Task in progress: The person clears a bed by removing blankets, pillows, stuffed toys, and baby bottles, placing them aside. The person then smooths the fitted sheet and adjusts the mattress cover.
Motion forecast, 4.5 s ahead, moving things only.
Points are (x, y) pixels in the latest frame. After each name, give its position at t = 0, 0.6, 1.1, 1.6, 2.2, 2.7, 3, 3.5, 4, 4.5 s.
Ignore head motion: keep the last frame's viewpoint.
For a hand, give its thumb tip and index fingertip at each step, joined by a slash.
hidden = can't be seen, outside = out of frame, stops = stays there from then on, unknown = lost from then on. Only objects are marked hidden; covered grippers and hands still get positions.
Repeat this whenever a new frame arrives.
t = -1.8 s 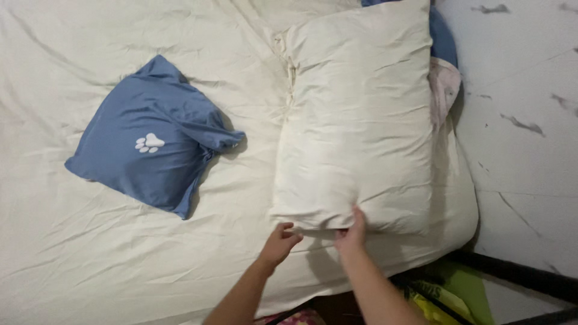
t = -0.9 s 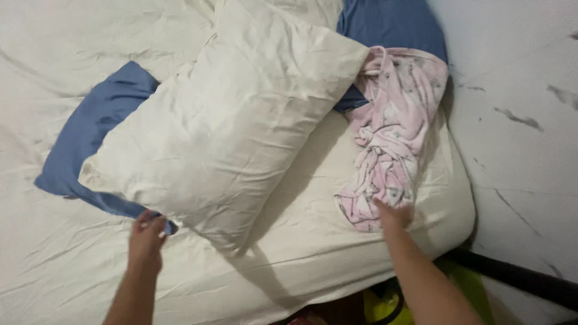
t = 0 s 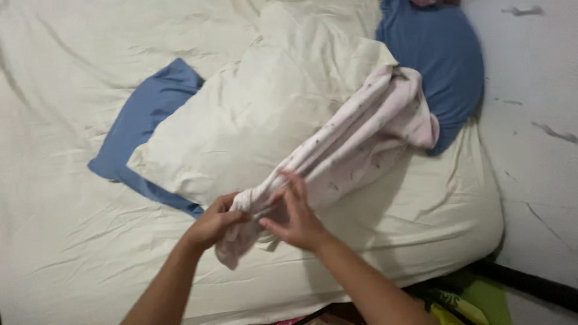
large cream pillow: (262, 117) (248, 91) (255, 86) (237, 99) (266, 136) (93, 221) outside outside outside outside
blue pillow with paw print: (144, 122) (144, 122) (144, 122) (79, 128) outside hidden hidden hidden hidden hidden
pale pink patterned blanket: (339, 153) (263, 152) (233, 160) (211, 166) (205, 296) outside outside outside outside outside
left hand: (247, 216)/(257, 204) (145, 184)/(141, 174) (175, 183)/(182, 178) (164, 168)/(166, 172) (17, 247)/(20, 226) outside unknown
right hand: (262, 226)/(268, 204) (203, 181)/(190, 177) (195, 168)/(162, 152) (217, 195)/(187, 172) (258, 237)/(243, 219) (53, 309)/(43, 265) outside outside outside outside

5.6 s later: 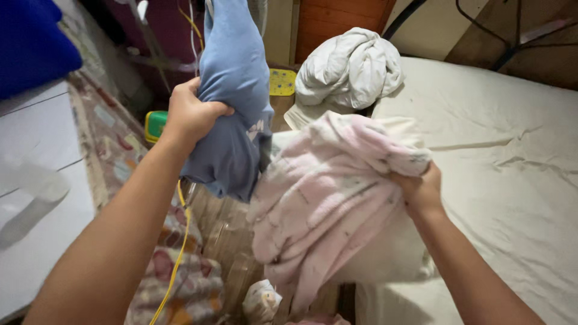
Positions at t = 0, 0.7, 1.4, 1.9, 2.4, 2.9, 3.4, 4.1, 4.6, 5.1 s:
large cream pillow: (384, 244) (350, 103) (324, 162) (324, 162) (324, 162) (324, 162) (324, 162) hidden hidden hidden
blue pillow with paw print: (233, 104) (294, 14) (303, 35) (341, 16) (379, 60) (374, 55) stops
pale pink patterned blanket: (325, 199) (310, 118) (320, 134) (308, 129) (308, 129) (308, 129) (308, 129) (308, 129) hidden hidden
left hand: (229, 109)/(223, 86) outside outside outside (384, 7)/outside (422, 35)/(422, 7) (501, 87)/(525, 43) (575, 107)/outside outside (559, 198)/(577, 180)
right hand: (387, 169)/(400, 149) (349, 55)/(361, 46) (378, 85)/(378, 85) (395, 37)/(398, 42) (434, 85)/(442, 87) (480, 122)/(506, 131) (577, 210)/outside outside outside outside

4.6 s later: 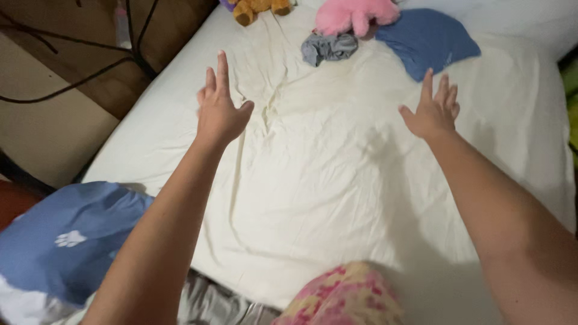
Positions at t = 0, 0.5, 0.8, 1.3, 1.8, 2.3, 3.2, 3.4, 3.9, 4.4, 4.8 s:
blue pillow with white lettering: (426, 41) (426, 41) (426, 41) (426, 41) (426, 41) (426, 41) (426, 41) (425, 24) (411, 49) (398, 64) (380, 24)
pink teddy bear: (355, 15) (355, 15) (355, 15) (355, 15) (355, 15) (355, 15) (345, 37) (342, 56) (341, 61) (339, 29) outside
gray garment: (329, 48) (329, 48) (329, 48) (329, 48) (329, 48) (330, 47) (322, 81) (338, 107) (332, 109) (345, 89) (342, 66)
left hand: (252, 109)/(222, 55) (322, 124)/(310, 104) (344, 142)/(334, 129) (350, 112)/(336, 98) (347, 106)/(335, 91) (342, 58)/(345, 51) (336, 87)/(338, 83) (347, 112)/(351, 110) (346, 115)/(352, 113) (337, 94)/(340, 76) (335, 66)/(333, 46)
right hand: (398, 113)/(430, 73) (372, 130)/(393, 105) (372, 135)/(389, 121) (374, 115)/(394, 95) (371, 108)/(390, 86) (373, 110)/(393, 89) (375, 105)/(392, 85) (410, 89)/(423, 71) (405, 108)/(407, 102) (401, 100)/(407, 97) (386, 71)/(378, 58)

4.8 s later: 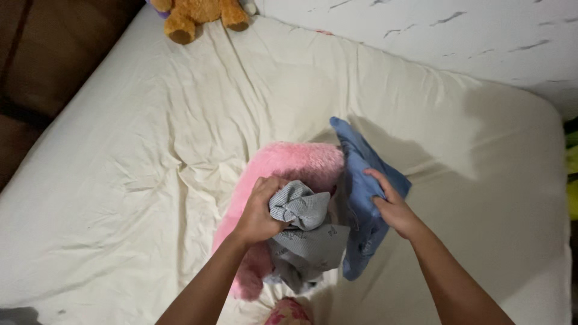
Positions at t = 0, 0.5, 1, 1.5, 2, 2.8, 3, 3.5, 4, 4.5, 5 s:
blue pillow with white lettering: (368, 199) (381, 220) (373, 209) (302, 251) outside outside outside stops
pink teddy bear: (271, 185) (289, 209) (272, 243) outside outside outside outside outside outside stops
gray garment: (305, 230) (305, 245) (286, 289) outside outside outside outside outside outside outside outside
left hand: (294, 217)/(291, 188) (299, 270)/(300, 241) outside/(264, 311) outside outside unknown
right hand: (373, 199)/(363, 173) (389, 219)/(380, 215) (368, 208)/(361, 213) (247, 279)/(246, 259) outside outside outside outside outside outside outside

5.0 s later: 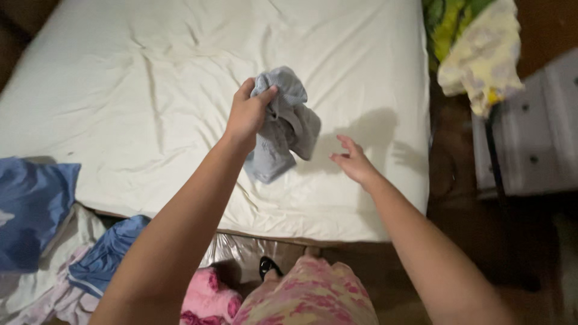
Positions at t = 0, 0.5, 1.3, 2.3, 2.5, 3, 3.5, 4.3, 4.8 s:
gray garment: (280, 125) (353, 114) (397, 72) (362, 75) (320, 95) (129, 272) outside outside outside
yellow patterned garment: (480, 56) (480, 56) (483, 52) (381, 111) (343, 131) (207, 247) outside outside outside
left hand: (274, 88)/(265, 80) (356, 76)/(345, 80) (396, 56)/(384, 57) (380, 84)/(357, 81) (335, 105)/(316, 97) (152, 280)/(127, 275) outside outside outside
right hand: (331, 155)/(339, 137) (424, 133)/(436, 125) (498, 80)/(503, 85) (372, 124)/(368, 115) (360, 128)/(352, 102) (229, 202)/(218, 200) outside outside outside

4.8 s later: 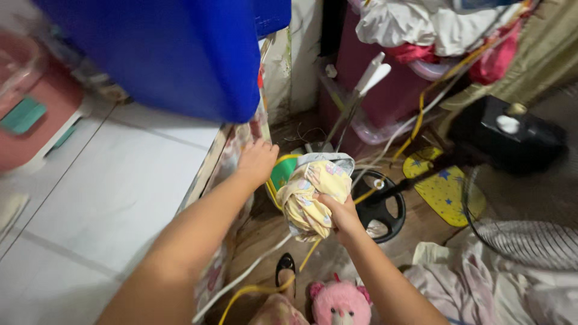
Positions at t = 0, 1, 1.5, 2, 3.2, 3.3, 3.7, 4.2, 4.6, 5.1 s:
gray garment: (327, 162) (299, 166) (285, 193) hidden hidden hidden hidden hidden hidden hidden
yellow patterned garment: (313, 199) (295, 193) (276, 219) hidden hidden hidden hidden hidden hidden hidden
colorful patterned curtain: (237, 176) (236, 202) (214, 256) (192, 267) (250, 122) (255, 128) (259, 130) (259, 130) hidden hidden
left hand: (270, 159)/(273, 150) (246, 224)/(246, 210) (207, 267)/(204, 261) (224, 258)/(223, 257) (301, 57)/(277, 35) (309, 65)/(285, 44) (342, 91)/(331, 56) (563, 200)/outside outside outside
right hand: (317, 197)/(323, 181) (295, 190)/(300, 179) (273, 215)/(278, 204) (217, 226)/(208, 223) (316, 131)/(319, 124) (322, 130)/(327, 123) (329, 139)/(341, 121) (423, 248)/(428, 227) outside outside

